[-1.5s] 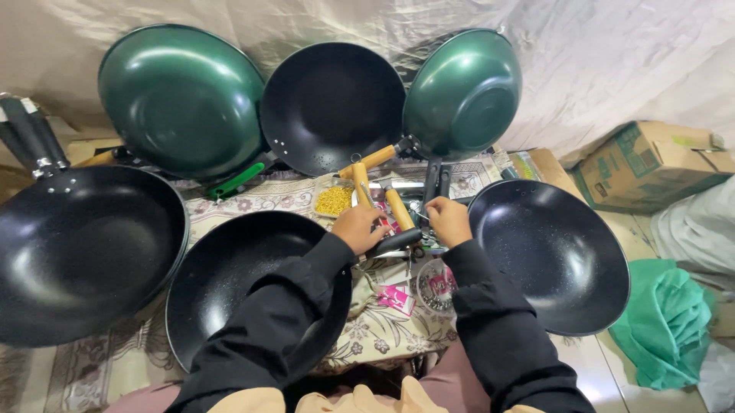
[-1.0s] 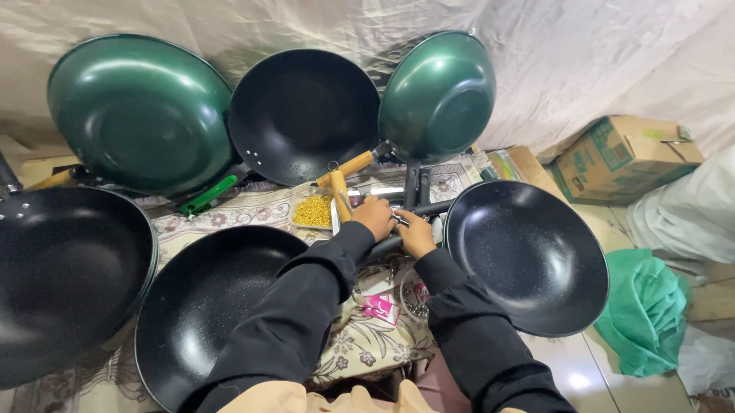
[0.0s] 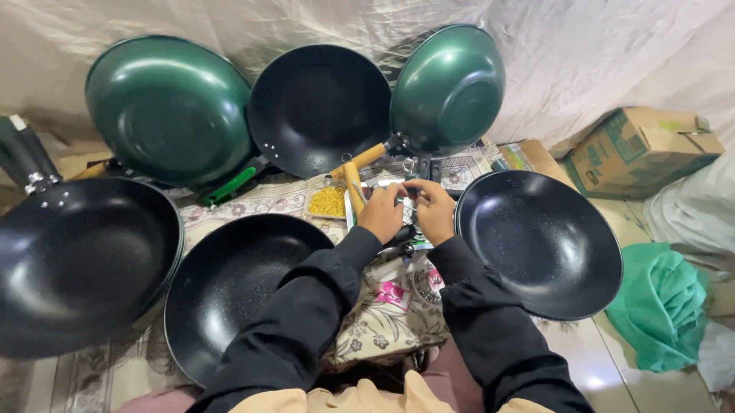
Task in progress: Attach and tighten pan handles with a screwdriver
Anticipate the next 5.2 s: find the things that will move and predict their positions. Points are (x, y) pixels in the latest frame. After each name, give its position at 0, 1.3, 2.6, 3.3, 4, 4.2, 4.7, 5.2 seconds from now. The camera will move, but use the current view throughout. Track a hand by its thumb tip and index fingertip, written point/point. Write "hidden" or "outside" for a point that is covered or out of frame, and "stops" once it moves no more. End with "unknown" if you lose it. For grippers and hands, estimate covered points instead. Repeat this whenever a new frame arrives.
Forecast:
black wok with black handle: (253, 301) (253, 301) (253, 301) (247, 301) (244, 304) (251, 331) (249, 355) (250, 361)
ring bolt with dark green handle cap: (407, 192) (325, 266) (361, 264) (466, 192) (461, 196) (452, 196) (438, 193) (397, 209)
left hand: (402, 205)/(403, 194) (310, 273)/(319, 269) (327, 307)/(338, 280) (369, 267)/(356, 241) (361, 255)/(343, 249) (354, 251)/(333, 253) (352, 267)/(331, 268) (352, 269)/(333, 268)
right hand: (419, 199)/(406, 183) (362, 250)/(360, 243) (380, 235)/(368, 240) (491, 181)/(485, 180) (483, 183)/(478, 182) (474, 180)/(469, 180) (461, 181)/(456, 182) (410, 191)/(405, 190)

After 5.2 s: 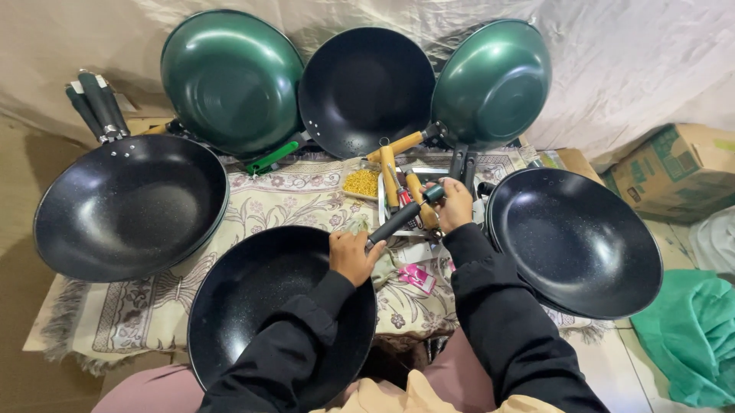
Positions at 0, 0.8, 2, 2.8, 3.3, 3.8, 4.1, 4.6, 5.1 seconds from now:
black wok with black handle: (281, 321) (275, 329) (265, 330) stops
ring bolt with dark green handle cap: (433, 194) (412, 200) (402, 205) stops
left hand: (386, 244)/(367, 243) (377, 245)/(358, 243) (408, 214)/(395, 207) stops
right hand: (447, 176)/(442, 176) (422, 181)/(403, 187) (403, 201)/(404, 208) (422, 187)/(421, 189) (429, 187)/(424, 175) (432, 182)/(426, 174) (434, 183)/(430, 175) (430, 182)/(430, 174) (436, 177)/(434, 174)

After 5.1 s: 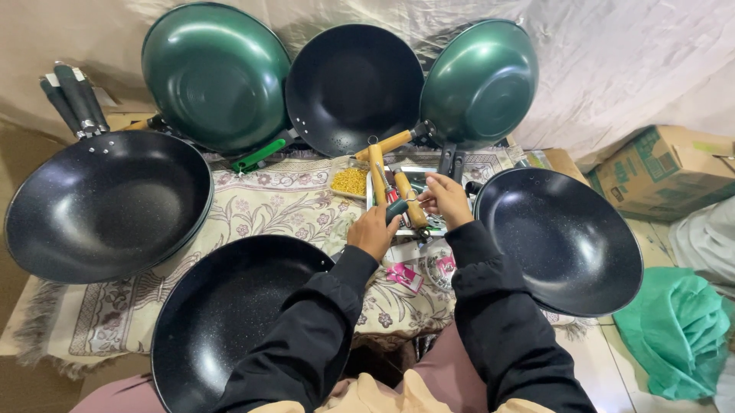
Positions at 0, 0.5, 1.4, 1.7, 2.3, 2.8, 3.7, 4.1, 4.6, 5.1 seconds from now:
right hand: (428, 177)/(426, 173) (431, 175)/(427, 170) (422, 191)/(422, 174) (425, 195)/(423, 178) (419, 193)/(414, 173) (417, 202)/(410, 182) (417, 190)/(410, 178) (420, 192)/(414, 180) (418, 192)/(411, 177) (413, 196)/(412, 183)

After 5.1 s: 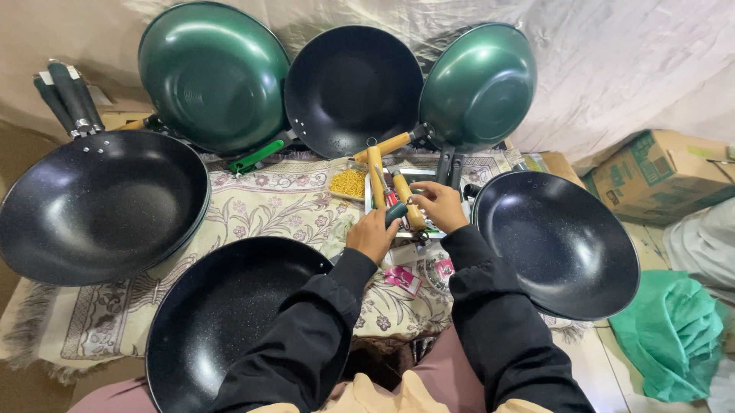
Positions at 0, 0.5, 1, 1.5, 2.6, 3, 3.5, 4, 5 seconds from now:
right hand: (412, 198)/(411, 185) (413, 193)/(413, 196) (413, 197)/(416, 205) (416, 195)/(415, 196) (413, 195)/(411, 197) (423, 201)/(416, 197) (425, 202)/(411, 193) stops

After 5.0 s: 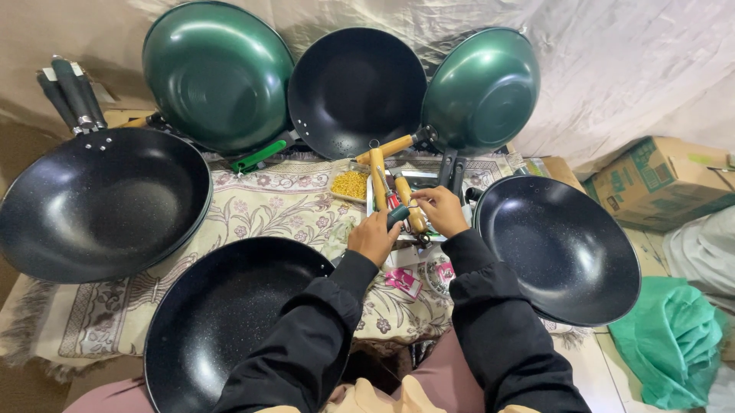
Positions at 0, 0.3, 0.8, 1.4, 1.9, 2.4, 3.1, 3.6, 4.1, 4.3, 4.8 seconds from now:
left hand: (402, 224)/(387, 216) (401, 225)/(387, 217) (398, 225)/(385, 217) (373, 246)/(357, 244) (372, 246)/(352, 245) (372, 246)/(353, 245) (373, 248)/(354, 246) (372, 249)/(356, 243) (402, 230)/(391, 203) (409, 222)/(394, 202) (409, 217)/(388, 215)
right hand: (417, 200)/(413, 194) (416, 209)/(411, 196) (412, 198)/(409, 191) (409, 214)/(400, 204) (411, 208)/(405, 193) (415, 198)/(412, 193) (409, 201)/(405, 192) (409, 197)/(407, 190) (409, 196)/(411, 195) (408, 196)/(410, 195) (407, 201)/(408, 202)

